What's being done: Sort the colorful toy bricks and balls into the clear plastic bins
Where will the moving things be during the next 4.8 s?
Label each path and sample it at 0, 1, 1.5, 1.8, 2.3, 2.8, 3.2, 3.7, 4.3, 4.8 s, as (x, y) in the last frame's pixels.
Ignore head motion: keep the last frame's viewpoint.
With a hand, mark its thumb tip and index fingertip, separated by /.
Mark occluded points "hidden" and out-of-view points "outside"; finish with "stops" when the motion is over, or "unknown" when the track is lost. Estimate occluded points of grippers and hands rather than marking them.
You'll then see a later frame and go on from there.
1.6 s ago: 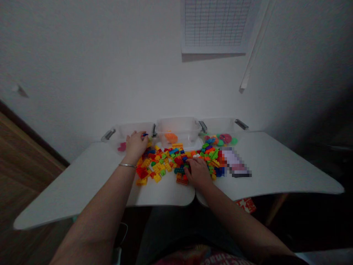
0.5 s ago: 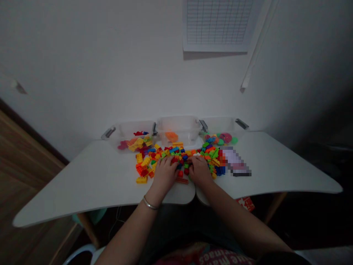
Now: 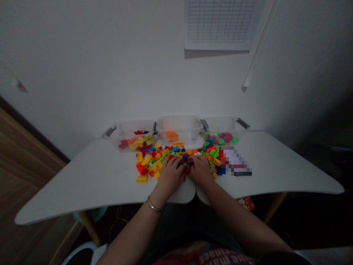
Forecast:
light green brick: hidden hidden hidden hidden hidden hidden (179, 161) (150, 133) (148, 137) hidden
left hand: (183, 173)/(185, 167) (178, 172)/(181, 165) (181, 174)/(185, 169) (179, 172)/(181, 168) (179, 172)/(181, 165) (180, 169)/(181, 162) (181, 165)/(182, 163) (149, 135)/(147, 132) (145, 135)/(149, 132) (159, 139)/(161, 133)
right hand: (194, 166)/(187, 160) (187, 163)/(186, 163) (192, 164)/(185, 162) (185, 167)/(185, 163) (186, 168)/(186, 163) (185, 166)/(186, 161) (184, 166)/(184, 161) (185, 165)/(184, 161) (186, 166)/(183, 159) (182, 168)/(182, 154)

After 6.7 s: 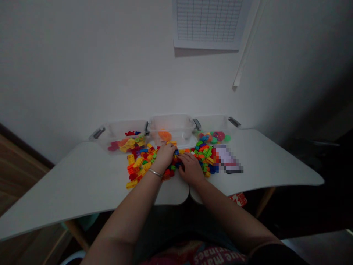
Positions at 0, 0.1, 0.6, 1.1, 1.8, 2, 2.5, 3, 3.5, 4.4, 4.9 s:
dark red brick: hidden hidden (146, 136) (135, 137) hidden hidden hidden hidden hidden hidden hidden
left hand: (174, 152)/(177, 151) (174, 151)/(176, 151) (152, 136)/(150, 133) (137, 135)/(140, 135) (164, 147)/(163, 137) (176, 157)/(178, 149) (176, 163)/(180, 157) (168, 159)/(170, 155) (176, 158)/(177, 153) (173, 150)/(173, 149) (177, 150)/(179, 147)

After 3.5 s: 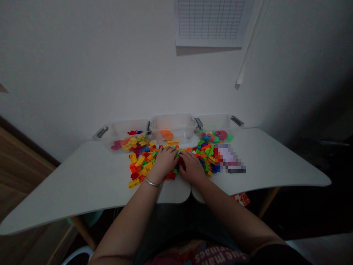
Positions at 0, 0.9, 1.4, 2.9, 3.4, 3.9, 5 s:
left hand: (178, 157)/(179, 152) (174, 149)/(175, 148) (178, 149)/(180, 146) (135, 130)/(139, 127) (141, 138)/(144, 132) (159, 146)/(161, 142) (160, 149)/(162, 146)

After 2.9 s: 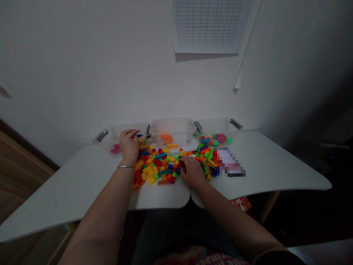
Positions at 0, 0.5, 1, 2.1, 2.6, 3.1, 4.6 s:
small red brick: hidden hidden hidden (158, 152) (133, 136) hidden hidden
left hand: (134, 134)/(139, 131) (140, 142)/(143, 136) (158, 149)/(160, 146) (159, 152)/(161, 149) (131, 137)/(131, 133) (137, 139)/(137, 138) (180, 152)/(181, 150)

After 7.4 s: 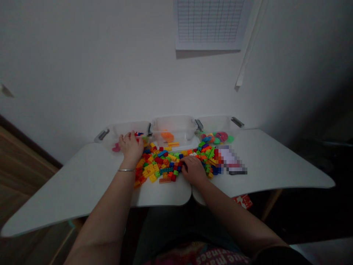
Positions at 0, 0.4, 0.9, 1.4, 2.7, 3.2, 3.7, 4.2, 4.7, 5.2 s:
dark blue brick: hidden hidden hidden hidden (177, 154) (185, 130) (182, 131) (181, 138) stops
left hand: (141, 138)/(134, 131) (172, 156)/(174, 149) (168, 158)/(169, 152) (167, 159)/(168, 151) stops
right hand: (184, 166)/(180, 162) (185, 165)/(180, 160) (183, 164)/(179, 155) (179, 162)/(178, 153) (181, 157)/(180, 155) (191, 134)/(187, 129) (186, 128)/(184, 129) (186, 129)/(182, 126) (201, 156)/(202, 152) (200, 157)/(201, 155)

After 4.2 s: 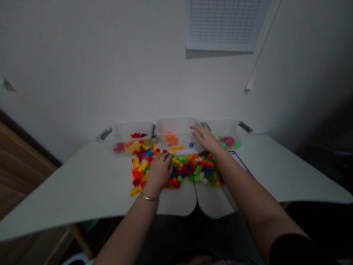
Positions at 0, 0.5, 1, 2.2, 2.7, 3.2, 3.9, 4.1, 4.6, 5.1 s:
orange brick: hidden (212, 153) (213, 154) (212, 141) (195, 130) (190, 145) stops
right hand: (194, 132)/(190, 128) (210, 163)/(210, 157) (208, 163)/(210, 160) (212, 144)/(209, 138) (197, 129)/(194, 128) (194, 132)/(192, 133) (204, 158)/(203, 154) (204, 159)/(202, 154) (205, 159)/(203, 156) (197, 158)/(197, 156)

